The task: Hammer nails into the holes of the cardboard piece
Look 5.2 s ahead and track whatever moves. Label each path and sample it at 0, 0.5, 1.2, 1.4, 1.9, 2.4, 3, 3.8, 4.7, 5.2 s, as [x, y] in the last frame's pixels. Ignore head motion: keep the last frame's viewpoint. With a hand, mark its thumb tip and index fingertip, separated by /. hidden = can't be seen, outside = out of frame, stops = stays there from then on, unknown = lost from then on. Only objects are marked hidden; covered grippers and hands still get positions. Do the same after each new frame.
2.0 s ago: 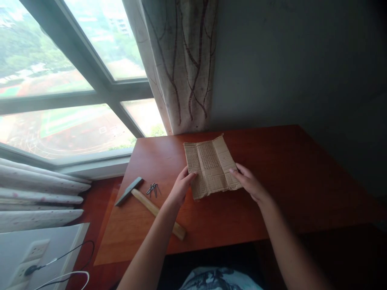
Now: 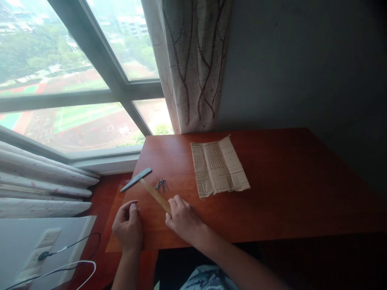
wooden-handled hammer: [158, 197] [261, 202] [262, 176] [259, 175] stops
left hand: [135, 204]/[137, 202] [148, 201]/[148, 199] [152, 200]/[152, 199] [152, 199]/[151, 198] [155, 192]/[153, 194] [152, 189]/[151, 188] [168, 183]/[163, 183] [167, 187]/[165, 184] stops
right hand: [168, 215]/[168, 209] [253, 217]/[253, 210] [264, 188]/[266, 187] [260, 186]/[263, 186] [258, 184]/[260, 184] stops

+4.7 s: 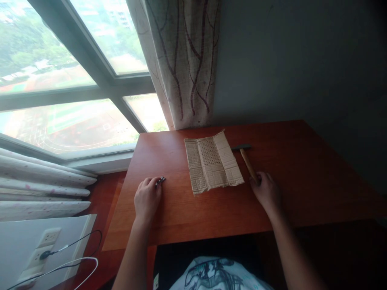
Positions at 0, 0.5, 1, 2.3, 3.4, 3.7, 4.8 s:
left hand: [160, 183]/[160, 181] [161, 182]/[161, 179] [159, 180]/[159, 179] [175, 195]/[161, 180] [166, 185]/[166, 184] stops

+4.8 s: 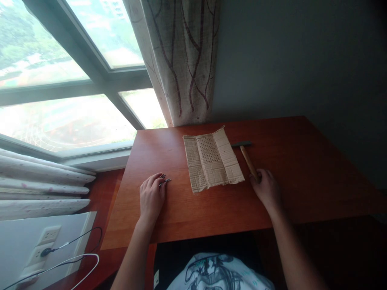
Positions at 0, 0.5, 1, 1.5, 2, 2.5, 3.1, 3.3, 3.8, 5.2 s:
bunch of metal nails: [164, 180] [165, 179] [165, 179] [165, 181] [166, 181] [165, 180] [168, 174] stops
left hand: [165, 182]/[165, 182] [165, 184]/[166, 184] [165, 184]/[165, 184] [165, 186]/[166, 185] [165, 186]/[166, 183] [165, 183]/[164, 177] [168, 175]/[169, 172] [168, 176]/[168, 172] [174, 190]/[169, 175] [171, 175]/[167, 167]

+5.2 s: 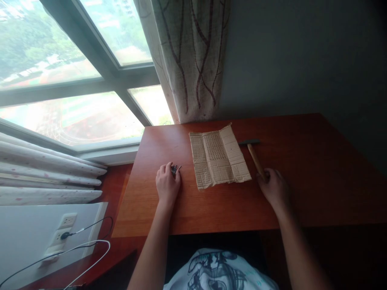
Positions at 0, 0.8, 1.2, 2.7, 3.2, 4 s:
perforated brown cardboard piece: [218, 156] [218, 156] [218, 156] [216, 157] [209, 166] [211, 163]
wooden-handled hammer: [258, 164] [258, 164] [258, 164] [254, 156] stops
left hand: [177, 170]/[173, 163] [174, 180]/[171, 173] [171, 179]/[165, 177] [200, 159]/[202, 153] [196, 168]/[196, 167] [216, 189]/[217, 173]
right hand: [259, 174]/[263, 172] [259, 174]/[262, 172] [259, 174]/[262, 172] [234, 148]/[229, 141] [226, 159]/[221, 154] [229, 160]/[224, 156]

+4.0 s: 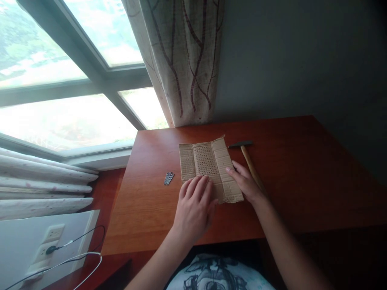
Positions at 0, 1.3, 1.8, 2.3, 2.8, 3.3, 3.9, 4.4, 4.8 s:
single metal nail: hidden hidden hidden hidden hidden hidden hidden [185, 172] [218, 171]
left hand: [213, 200]/[214, 183] [216, 206]/[221, 187] [214, 204]/[220, 186] [221, 206]/[219, 185] [170, 180]/[170, 182] [171, 178]/[170, 182] [173, 178]/[172, 182] [187, 175]/[182, 171] [217, 174]/[217, 174]
right hand: [226, 168]/[221, 163] [234, 170]/[227, 166] [234, 169]/[228, 168] [252, 176]/[256, 167] stops

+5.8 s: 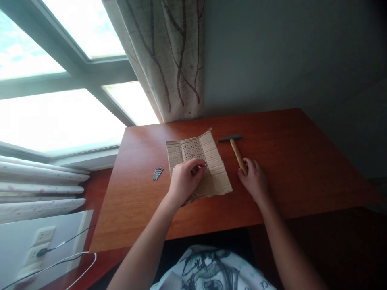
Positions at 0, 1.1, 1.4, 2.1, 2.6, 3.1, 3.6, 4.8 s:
wooden-handled hammer: [240, 160] [259, 166] [238, 177] [239, 176] [243, 173] [237, 176] stops
left hand: [202, 168]/[205, 168] [203, 170]/[206, 169] [203, 171]/[206, 169] [203, 171]/[207, 169] [204, 171]/[206, 169] [203, 171]/[206, 170] [204, 171]/[206, 171] [202, 180]/[202, 171]
right hand: [242, 169]/[243, 160] [258, 185]/[250, 183] [252, 194]/[255, 199] [252, 194]/[258, 196] [253, 193]/[258, 194] [250, 195]/[258, 199] [250, 196]/[257, 200] [249, 195]/[254, 198]

